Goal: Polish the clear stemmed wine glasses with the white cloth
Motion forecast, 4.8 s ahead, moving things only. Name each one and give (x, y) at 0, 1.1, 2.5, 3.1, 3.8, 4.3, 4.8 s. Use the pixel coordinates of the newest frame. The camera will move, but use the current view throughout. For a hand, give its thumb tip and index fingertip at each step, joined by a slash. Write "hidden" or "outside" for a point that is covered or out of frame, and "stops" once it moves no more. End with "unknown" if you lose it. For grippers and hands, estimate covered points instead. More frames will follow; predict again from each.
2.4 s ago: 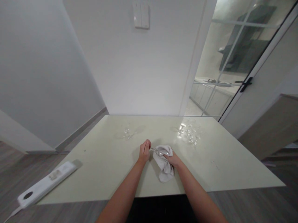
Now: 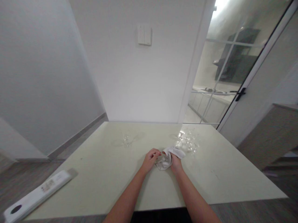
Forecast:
white cloth: (169, 157) (161, 169) (160, 168) (163, 165) (165, 162) (167, 160) (164, 164)
clear stemmed wine glass: (161, 158) (158, 153) (159, 157) (160, 156) (160, 158) (160, 156) (162, 152)
left hand: (160, 153)/(161, 156) (160, 156)/(159, 149) (156, 151)/(153, 141) (162, 160)/(156, 147) (159, 161)/(162, 152) (162, 156)/(160, 154) (160, 154)/(159, 147)
right hand: (169, 150)/(167, 151) (158, 163)/(156, 162) (162, 156)/(159, 154) (161, 157)/(160, 153) unknown

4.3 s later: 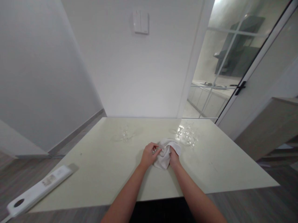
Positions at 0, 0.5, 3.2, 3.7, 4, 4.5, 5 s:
clear stemmed wine glass: (159, 151) (161, 146) (184, 130) (183, 131) (183, 131) (183, 131) hidden
left hand: (161, 150)/(159, 149) (160, 149)/(158, 142) (188, 134)/(181, 129) (184, 134)/(179, 129) (180, 137)/(178, 133) (166, 151)/(167, 148) (152, 141)/(151, 140)
right hand: (169, 146)/(169, 144) (159, 153)/(158, 149) unknown

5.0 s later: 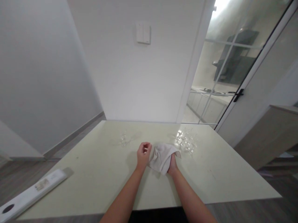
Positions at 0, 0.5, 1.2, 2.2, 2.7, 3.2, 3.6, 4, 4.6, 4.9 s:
white cloth: (162, 157) (162, 158) (163, 162) (160, 164) (158, 167) (159, 169) stops
clear stemmed wine glass: (123, 139) (123, 141) (156, 155) (157, 157) (156, 161) (156, 161) (155, 160) (155, 157) (156, 161) (156, 161)
left hand: (151, 146)/(149, 145) (130, 139)/(117, 138) (157, 157)/(159, 149) (143, 147)/(145, 154) (146, 148)/(146, 155) (144, 149)/(145, 157) (144, 148)/(145, 156) (142, 147)/(144, 155) (146, 149)/(146, 156) (146, 149)/(146, 157)
right hand: (170, 149)/(161, 150) (170, 149)/(160, 151) (164, 152)/(165, 150) (165, 151)/(163, 151) (158, 163)/(158, 157) (156, 163)/(156, 157) (158, 156)/(157, 156) unknown

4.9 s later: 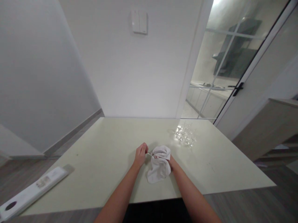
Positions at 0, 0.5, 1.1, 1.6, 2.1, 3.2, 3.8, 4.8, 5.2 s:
white cloth: (159, 164) (159, 165) (158, 165) (158, 166) (161, 154) (160, 159) (160, 160) stops
clear stemmed wine glass: (156, 156) (156, 155) (156, 155) (155, 155) (157, 149) (157, 148) (155, 150) stops
left hand: (146, 144)/(146, 152) (145, 144)/(146, 152) (144, 143)/(146, 151) (144, 143)/(145, 151) (148, 143)/(149, 148) (153, 147)/(151, 148) (154, 149)/(152, 145) (156, 152)/(155, 143) (154, 150)/(154, 143)
right hand: (156, 158)/(156, 157) (156, 157)/(155, 157) (157, 158)/(157, 159) (156, 156)/(156, 156) (167, 145)/(161, 145) (158, 151)/(157, 151) (154, 157)/(153, 155) stops

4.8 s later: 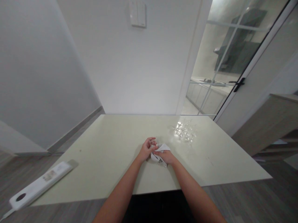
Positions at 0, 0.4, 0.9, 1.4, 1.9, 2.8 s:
clear stemmed wine glass: (154, 146) (153, 145) (154, 145) (154, 145) (144, 138) (151, 143)
left hand: (157, 147)/(155, 139) (154, 145)/(155, 139) (155, 145)/(155, 138) (156, 145)/(155, 139) (143, 137)/(144, 133) (151, 141)/(147, 132)
right hand: (154, 152)/(153, 150) (156, 152)/(154, 149) (155, 153)/(153, 150) (155, 152)/(154, 151) (162, 143)/(160, 143) (157, 147)/(158, 143)

